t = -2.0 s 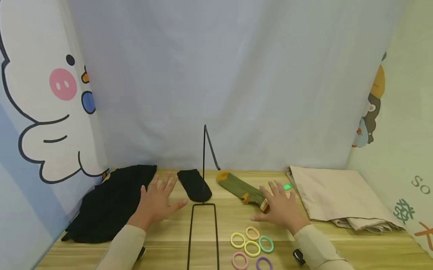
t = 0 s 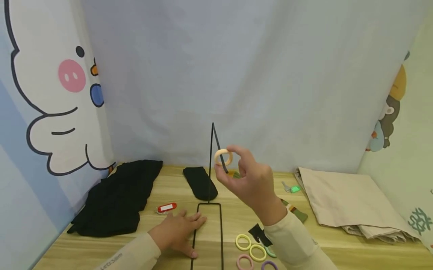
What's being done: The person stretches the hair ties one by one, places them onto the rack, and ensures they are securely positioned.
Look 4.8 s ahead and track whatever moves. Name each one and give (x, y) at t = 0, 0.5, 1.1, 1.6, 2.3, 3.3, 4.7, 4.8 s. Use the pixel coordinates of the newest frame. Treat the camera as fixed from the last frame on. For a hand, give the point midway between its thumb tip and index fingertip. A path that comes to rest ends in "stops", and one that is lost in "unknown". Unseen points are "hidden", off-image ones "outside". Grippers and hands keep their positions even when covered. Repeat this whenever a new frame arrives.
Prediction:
peach hair tie: (223, 157) (219, 148) stops
yellow hair tie: (243, 242) (243, 242) (243, 242) (243, 241) (254, 234) (246, 183) (225, 152) (225, 152)
right hand: (220, 157) (229, 175) (234, 222) (240, 237) (254, 230) (244, 182) (270, 239) (270, 242)

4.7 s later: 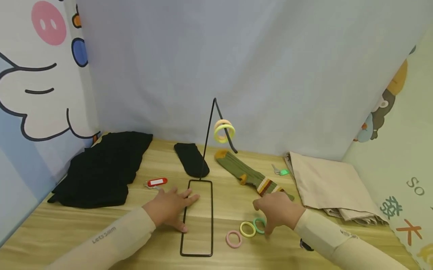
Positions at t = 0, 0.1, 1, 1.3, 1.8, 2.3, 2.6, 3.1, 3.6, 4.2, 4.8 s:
mint green hair tie: (260, 225) (260, 225) (255, 218) (255, 209) (256, 202) (246, 171) (232, 147) (225, 137) stops
right hand: (257, 219) (258, 221) (256, 215) (253, 207) (254, 198) (247, 168) (234, 146) (237, 160) (248, 218) (247, 224) (242, 221)

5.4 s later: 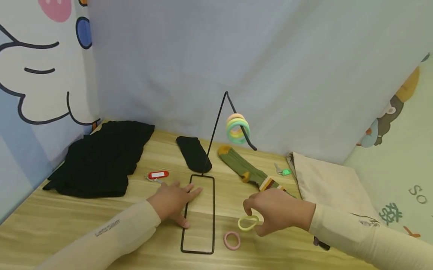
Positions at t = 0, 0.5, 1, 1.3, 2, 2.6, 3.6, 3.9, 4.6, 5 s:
yellow hair tie: (248, 223) (268, 200) (260, 151) (246, 140) (239, 139) stops
pink hair tie: (232, 240) (232, 240) (232, 240) (232, 240) (232, 240) (232, 240) (232, 240) (225, 243) (248, 204) (245, 147)
right hand: (249, 218) (267, 197) (263, 150) (253, 139) (258, 167) (246, 242) (230, 234) (223, 239) (247, 202) (248, 149)

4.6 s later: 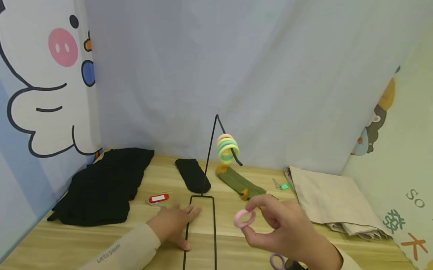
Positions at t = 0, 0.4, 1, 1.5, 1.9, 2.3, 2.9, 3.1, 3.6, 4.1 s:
pink hair tie: (244, 218) (237, 161) (223, 159) stops
purple hair tie: (278, 261) (278, 261) (278, 261) (278, 261) (278, 261) (279, 259) (257, 263) (244, 264) (227, 246) hidden
right hand: (240, 214) (237, 162) (237, 167) (251, 210) (273, 250) (273, 254) (252, 256) (239, 257) (225, 238) unknown

